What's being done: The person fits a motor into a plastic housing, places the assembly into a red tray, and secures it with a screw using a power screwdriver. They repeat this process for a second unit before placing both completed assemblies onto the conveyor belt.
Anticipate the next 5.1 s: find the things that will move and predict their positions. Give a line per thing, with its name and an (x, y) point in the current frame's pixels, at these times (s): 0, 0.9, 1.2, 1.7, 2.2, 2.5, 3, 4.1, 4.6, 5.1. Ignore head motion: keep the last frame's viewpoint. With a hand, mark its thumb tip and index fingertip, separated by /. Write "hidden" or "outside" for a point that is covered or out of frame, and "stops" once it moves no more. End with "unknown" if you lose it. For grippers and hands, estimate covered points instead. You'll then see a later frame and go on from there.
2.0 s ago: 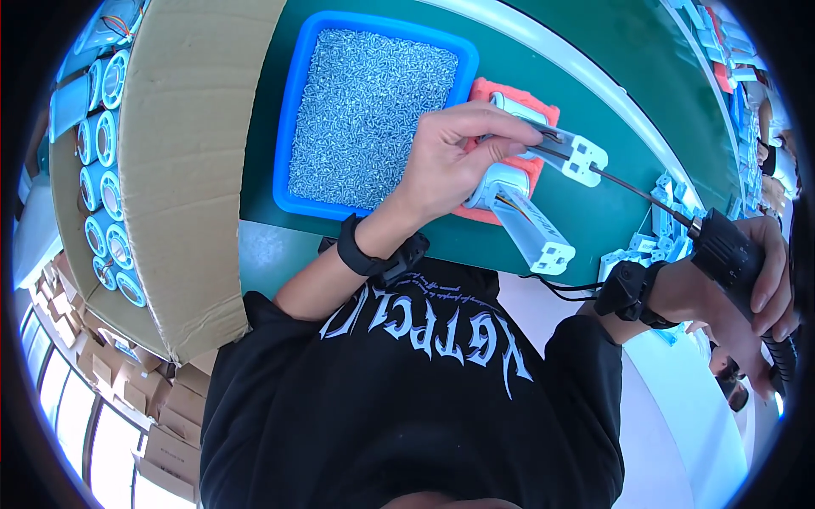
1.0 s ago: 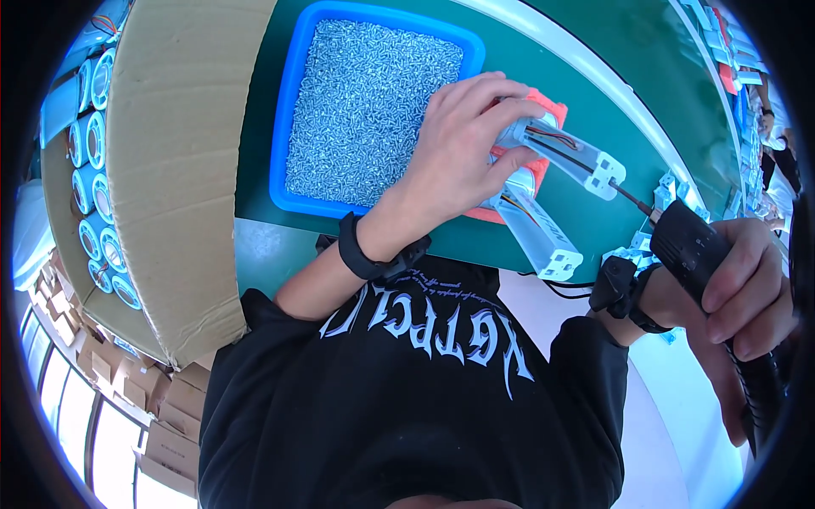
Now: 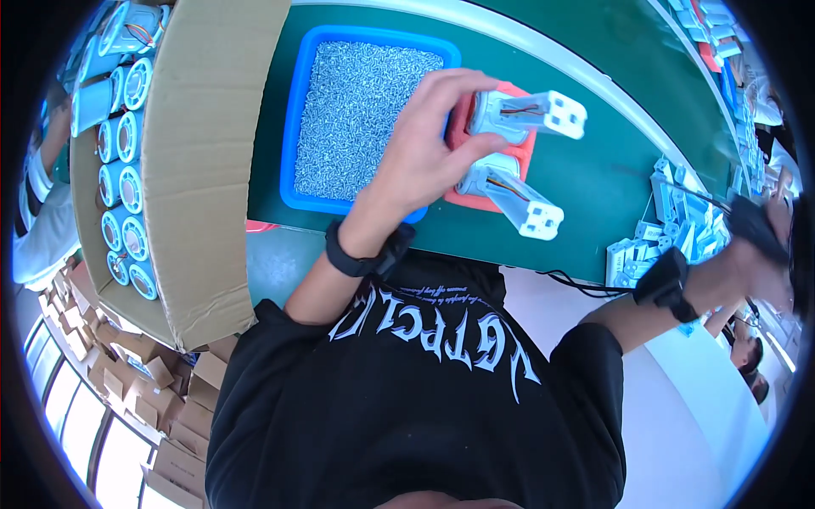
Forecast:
black power screwdriver: (621, 158) (544, 115) (556, 124) (543, 116) (554, 117) (566, 153) stops
light blue motor and handle assembly: (522, 115) outside outside hidden hidden hidden hidden hidden hidden hidden
light blue motor and handle assembly: (509, 193) outside outside hidden hidden hidden hidden hidden hidden hidden
light blue cylindrical motor with wires: hidden hidden hidden hidden hidden hidden hidden (481, 109) (500, 122) (520, 127)
light blue cylindrical motor with wires: hidden hidden hidden hidden hidden hidden hidden (501, 196) (481, 175) (475, 169)
left hand: (499, 159)/(502, 106) outside outside (749, 117)/(762, 139) (514, 478)/(519, 481) (486, 430)/(489, 423) unknown

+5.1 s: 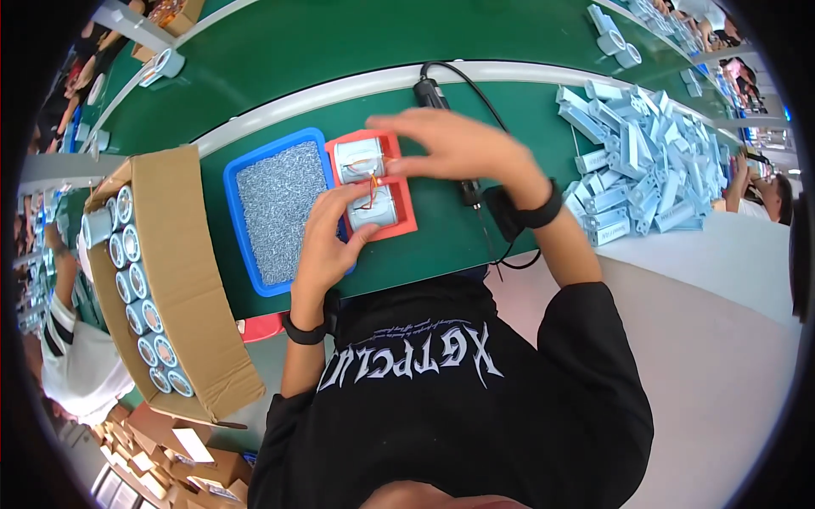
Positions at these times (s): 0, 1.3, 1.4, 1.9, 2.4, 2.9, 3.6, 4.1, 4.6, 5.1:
light blue plastic handle housing: hidden (469, 129) (451, 127) (452, 112) (391, 108) (364, 132) (353, 146) (341, 149) (339, 152) (361, 146)
pair of light blue assemblies: (614, 38) (614, 38) (614, 38) (614, 38) (614, 38) (614, 38) (614, 38) (614, 38) (614, 38) (491, 13)
left hand: (373, 234)/(370, 193) (364, 153)/(364, 148) (368, 150)/(368, 141) (378, 166)/(381, 145) (368, 160)/(376, 148) (369, 167)/(375, 154) (369, 183)/(353, 141) (372, 179)/(352, 145) (373, 178)/(356, 146) (375, 184)/(355, 139)
right hand: (404, 157)/(390, 122) (487, 154)/(488, 111) (474, 150)/(474, 105) (475, 116)/(473, 88) (440, 104)/(434, 63) (414, 144)/(413, 88) (374, 167)/(371, 129) (370, 173)/(362, 135) (369, 174)/(362, 138) (478, 9)/outside

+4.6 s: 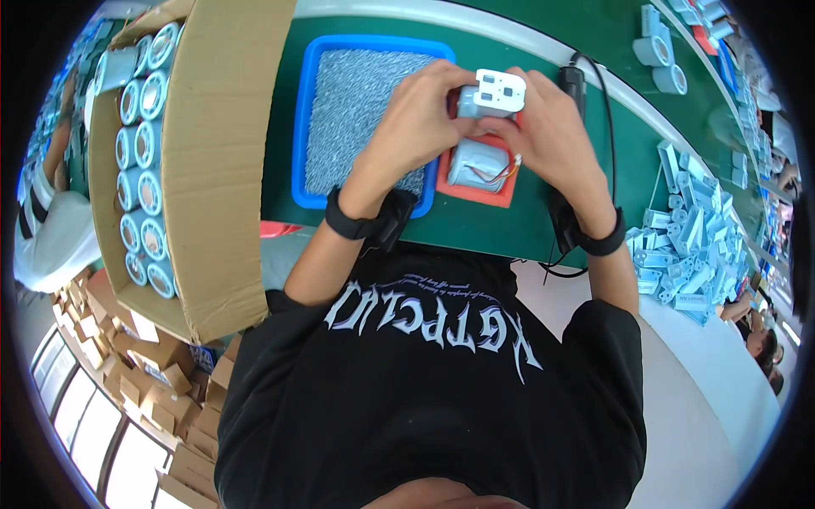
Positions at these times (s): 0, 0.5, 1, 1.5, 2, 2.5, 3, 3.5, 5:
light blue plastic handle housing: (494, 95) (518, 102) stops
light blue plastic handle housing: hidden hidden hidden hidden hidden (705, 224) (583, 191) (555, 207) (490, 160)
pair of light blue assemblies: (660, 53) (650, 47) (649, 56) (639, 119) (644, 130) stops
right hand: (483, 125)/(495, 86) (632, 30)/(665, 12) (627, 53)/(648, 30) (614, 125)/(640, 101) (683, 220)/(702, 217) (693, 224)/(709, 220) (649, 193)/(589, 165) (620, 206)/(550, 185) (486, 180)/(485, 145)

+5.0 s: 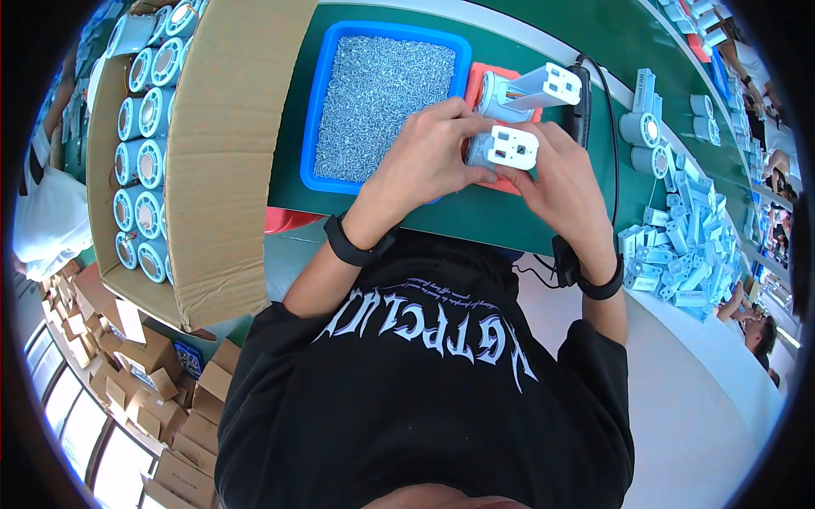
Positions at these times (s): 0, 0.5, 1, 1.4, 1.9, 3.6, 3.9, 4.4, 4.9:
black power screwdriver: (579, 117) (577, 129) (735, 294) (756, 313) (749, 289) (682, 240) (679, 242) (679, 231) (719, 237)
light blue plastic handle housing: (506, 149) (528, 164) (528, 164) (536, 171) (541, 174) (544, 175) (544, 175) (544, 175) (544, 167)
left hand: (485, 175)/(490, 130) (446, 152)/(446, 113) (410, 128)/(416, 123) (498, 158)/(503, 148) (498, 159)/(502, 150) (424, 150)/(432, 143) (457, 147)/(465, 135) (489, 158)/(495, 150) (491, 156)/(489, 149)
right hand: (503, 167)/(505, 131) (555, 149)/(577, 119) (773, 343)/(792, 306) unknown

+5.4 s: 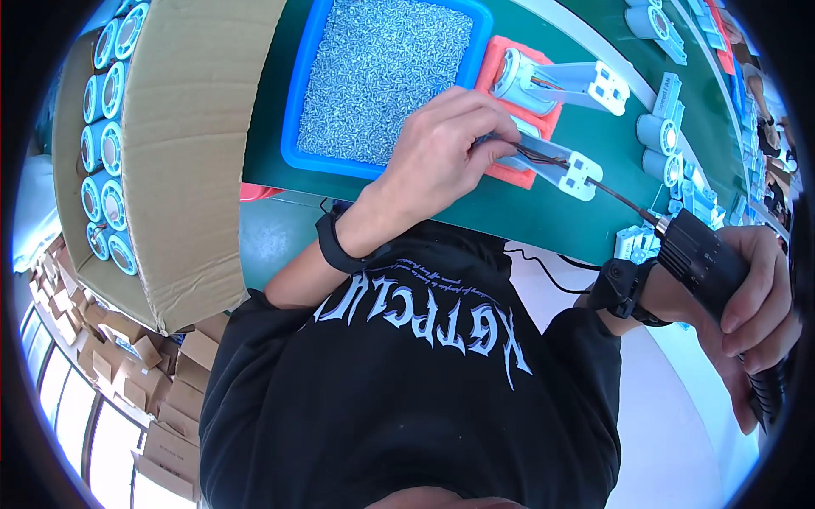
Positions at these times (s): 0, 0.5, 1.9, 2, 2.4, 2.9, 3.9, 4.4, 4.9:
black power screwdriver: (719, 280) (709, 288) (710, 260) (719, 279) (730, 284) (704, 282) (685, 298) hidden hidden
left hand: (502, 146)/(508, 136) (491, 138)/(495, 121) (496, 134)/(504, 125) (495, 129)/(506, 121) (497, 151)/(519, 149) (436, 129)/(440, 119) (502, 131)/(512, 123) (513, 110)/(521, 95) (543, 84)/(556, 72)

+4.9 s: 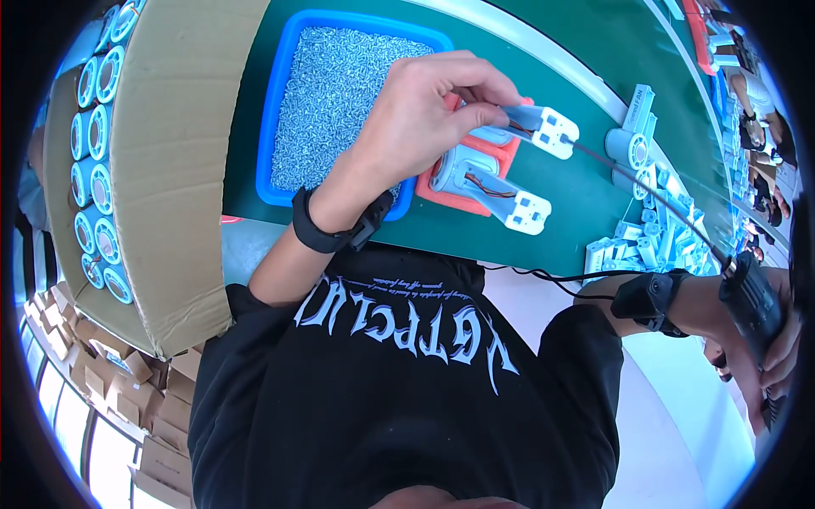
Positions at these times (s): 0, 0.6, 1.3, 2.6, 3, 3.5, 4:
black power screwdriver: hidden (731, 247) (726, 253) (691, 245) (690, 221) (716, 232) (730, 250)
left hand: (498, 115)/(511, 101) (496, 117)/(507, 105) (500, 116)/(516, 107) (431, 119)/(437, 112) (496, 124)/(504, 116) (490, 116)/(497, 107) (485, 129)/(497, 121)

